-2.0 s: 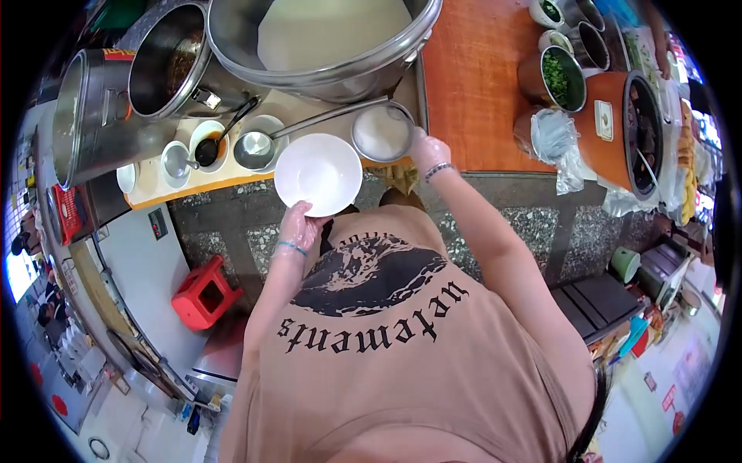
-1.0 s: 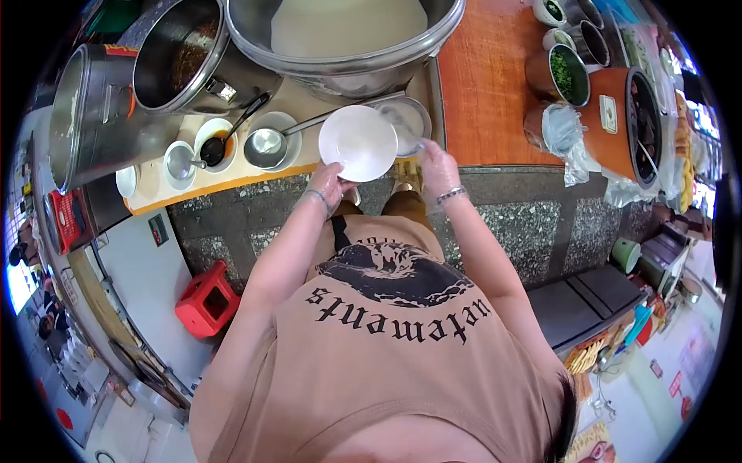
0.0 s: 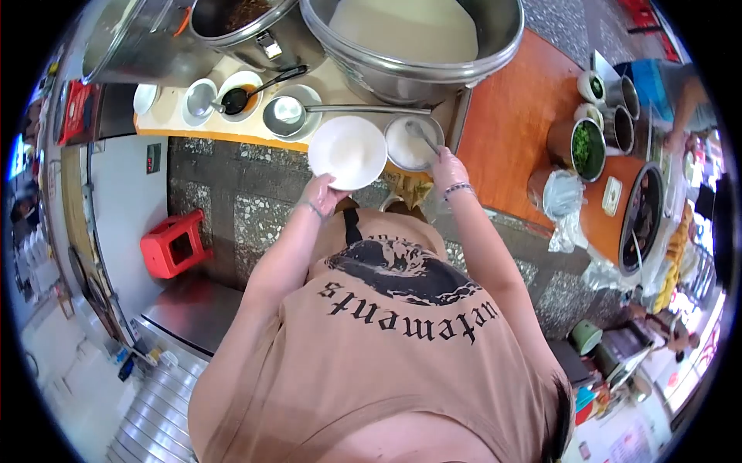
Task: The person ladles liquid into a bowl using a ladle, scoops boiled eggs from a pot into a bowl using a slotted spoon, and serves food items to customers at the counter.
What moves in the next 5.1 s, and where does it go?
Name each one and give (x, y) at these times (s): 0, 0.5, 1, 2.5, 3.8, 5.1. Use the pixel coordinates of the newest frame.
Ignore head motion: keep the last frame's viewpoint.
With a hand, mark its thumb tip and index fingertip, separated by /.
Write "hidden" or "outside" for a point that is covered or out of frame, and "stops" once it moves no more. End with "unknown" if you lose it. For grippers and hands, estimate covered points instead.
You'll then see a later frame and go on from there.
white serving bowl: (348, 153) (292, 198) (221, 201) (256, 69) outside outside
long steel ladle: (334, 108) (324, 109) (302, 110) (403, 6) (503, 16) (547, 36)
left hand: (335, 178)/(337, 168) (286, 230)/(291, 216) (190, 229)/(208, 208) (186, 99)/(226, 69) outside outside
right hand: (438, 160)/(441, 152) (359, 111)/(357, 102) (362, 139)/(364, 130) (436, 30)/(447, 34) (608, 211)/(581, 159) (607, 254)/(604, 184)

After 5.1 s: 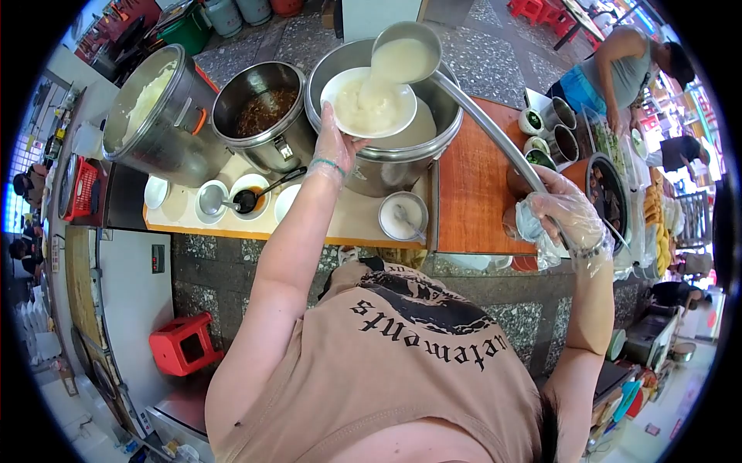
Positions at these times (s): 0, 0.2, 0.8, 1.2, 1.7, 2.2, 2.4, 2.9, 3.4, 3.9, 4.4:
white serving bowl: (369, 103) (369, 103) (371, 101) (372, 99) (370, 98) (358, 98) (351, 102) (359, 125) (435, 152) (496, 158) (492, 146)
long steel ladle: (470, 106) (470, 106) (471, 101) (476, 86) (463, 100) (465, 99) (441, 110) (431, 112) (403, 110) stops
left hand: (324, 104)/(352, 100) (326, 104)/(352, 100) (328, 101)/(353, 99) (328, 99)/(354, 96) (327, 98)/(352, 97) (311, 97)/(338, 93) (301, 97)/(331, 95) (310, 105)/(339, 107) (402, 119)/(424, 127) (482, 133)/(490, 141) (475, 117)/(489, 127)
right hand: (536, 202)/(524, 173) (536, 204)/(523, 174) (538, 206)/(525, 173) (546, 204)/(538, 168) (523, 210)/(520, 173) (514, 172)/(501, 153) (465, 155)/(464, 145) (479, 95)/(473, 98) (516, 138)/(491, 135) (544, 158)/(527, 149) (538, 148)/(519, 139)

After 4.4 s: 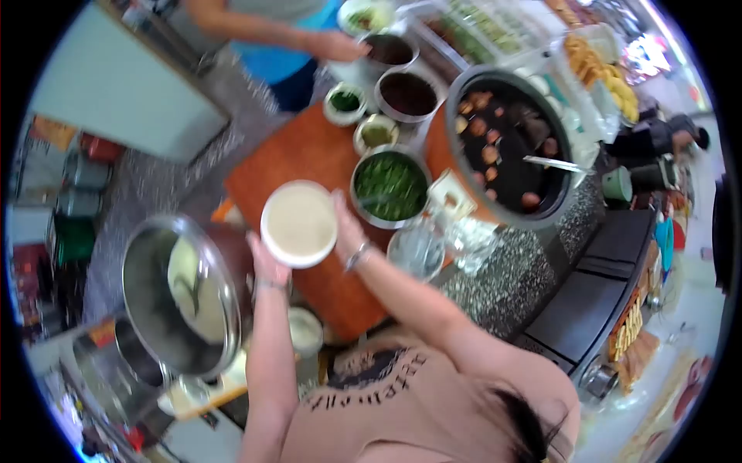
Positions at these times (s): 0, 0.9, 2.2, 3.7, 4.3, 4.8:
steel bowl of sugar: (303, 332) (303, 332) (303, 332) (288, 331) (314, 359) (328, 307)
left hand: (248, 232)/(277, 212) (271, 247)/(279, 242) outside (300, 345)/(297, 342) (302, 378)/(302, 369) (317, 331)/(319, 322)
right hand: (342, 194)/(315, 197) (317, 206)/(338, 185) (364, 443)/(337, 431) (427, 360)/(425, 363) (427, 359)/(424, 362) (442, 351)/(437, 353)

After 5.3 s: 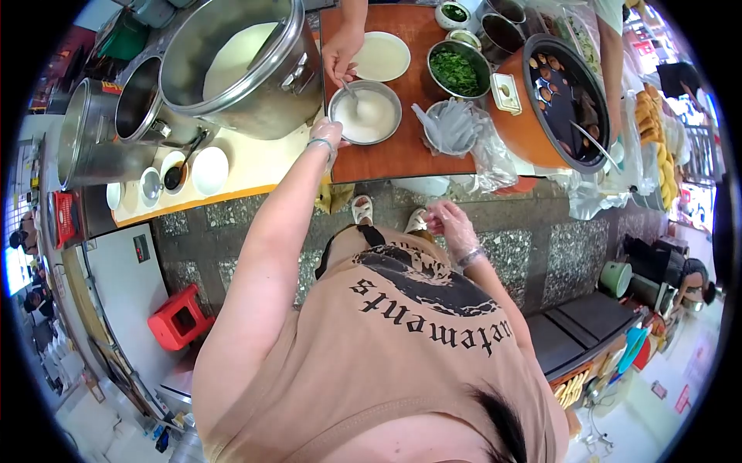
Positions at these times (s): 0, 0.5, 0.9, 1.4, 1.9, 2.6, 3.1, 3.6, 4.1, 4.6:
small metal spoon: (354, 100) (354, 100) (354, 100) (354, 100) (354, 100) (354, 100) (354, 100) (311, 100) (278, 136) hidden
steel bowl of sugar: (365, 112) (357, 115) (359, 112) (357, 111) (359, 112) (354, 114) (347, 110) (328, 119) (285, 154) (313, 139)
left hand: (338, 125)/(343, 123) (330, 129)/(335, 127) (332, 126)/(337, 120) (331, 126)/(337, 119) (334, 126)/(339, 122) (328, 128)/(333, 123) (319, 126)/(324, 123) (306, 137)/(312, 132) (275, 178)/(276, 174) (296, 166)/(297, 168)
right hand: (436, 206)/(429, 209) (433, 210)/(427, 212) (428, 211)/(423, 216) (428, 208)/(422, 212) (427, 207)/(421, 211) (422, 210)/(418, 214) (417, 207)/(413, 209) (415, 204)/(412, 207) (407, 204)/(406, 210) (427, 209)/(422, 216)

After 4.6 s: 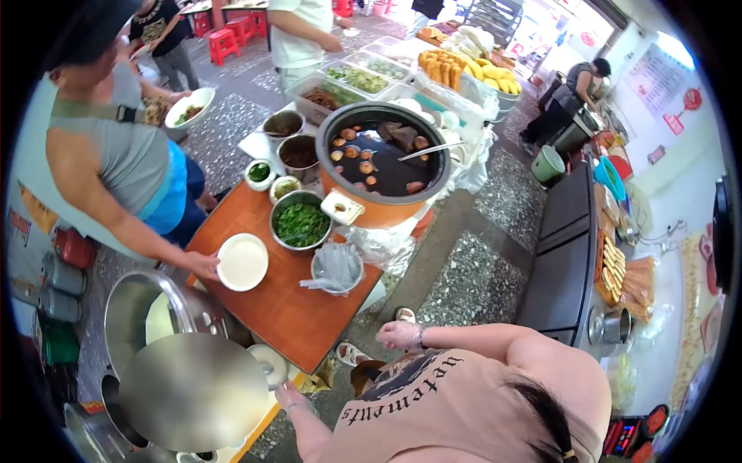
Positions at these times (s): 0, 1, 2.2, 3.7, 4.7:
steel bowl of sugar: (268, 367) (516, 257) hidden hidden hidden
left hand: (275, 383)/(277, 383) (538, 194)/(533, 192) (535, 73)/(527, 69) (519, 79)/(519, 78) (514, 79)/(519, 79)
right hand: (377, 337)/(381, 342) (559, 208)/(552, 215) (545, 94)/(525, 86) (528, 70)/(515, 71) (520, 86)/(515, 82)

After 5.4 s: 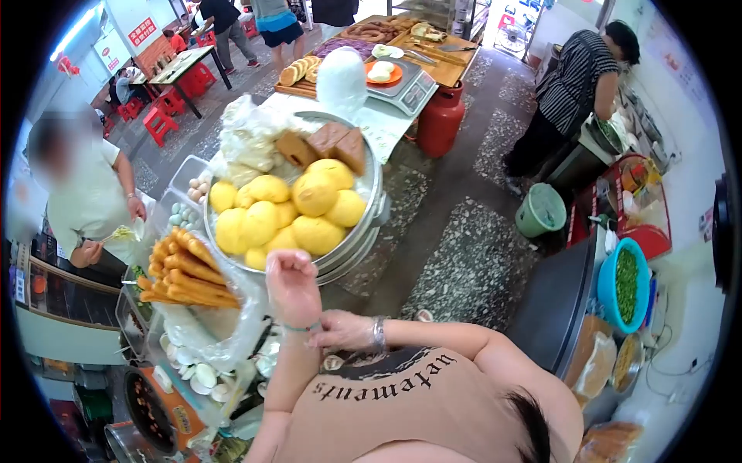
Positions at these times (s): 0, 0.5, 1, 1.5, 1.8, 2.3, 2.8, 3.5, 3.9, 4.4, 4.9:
left hand: (271, 263)/(287, 259) (408, 121)/(423, 126) (395, 74)/(405, 77) (367, 43)/(376, 43) (359, 41)/(370, 41) (344, 47)/(357, 44) (354, 41)/(365, 43) (374, 37)/(379, 46) (378, 36)/(381, 40) (361, 25)/(377, 27) (333, 19)/(351, 13)
right hand: (310, 342)/(304, 332) (425, 202)/(422, 213) (411, 128)/(406, 134) (408, 90)/(406, 96) (408, 75)/(390, 86) (389, 78)/(387, 88) (393, 75)/(389, 84) (397, 74)/(395, 83) (392, 60)/(372, 68) (386, 59)/(367, 67) (369, 45)/(355, 55)

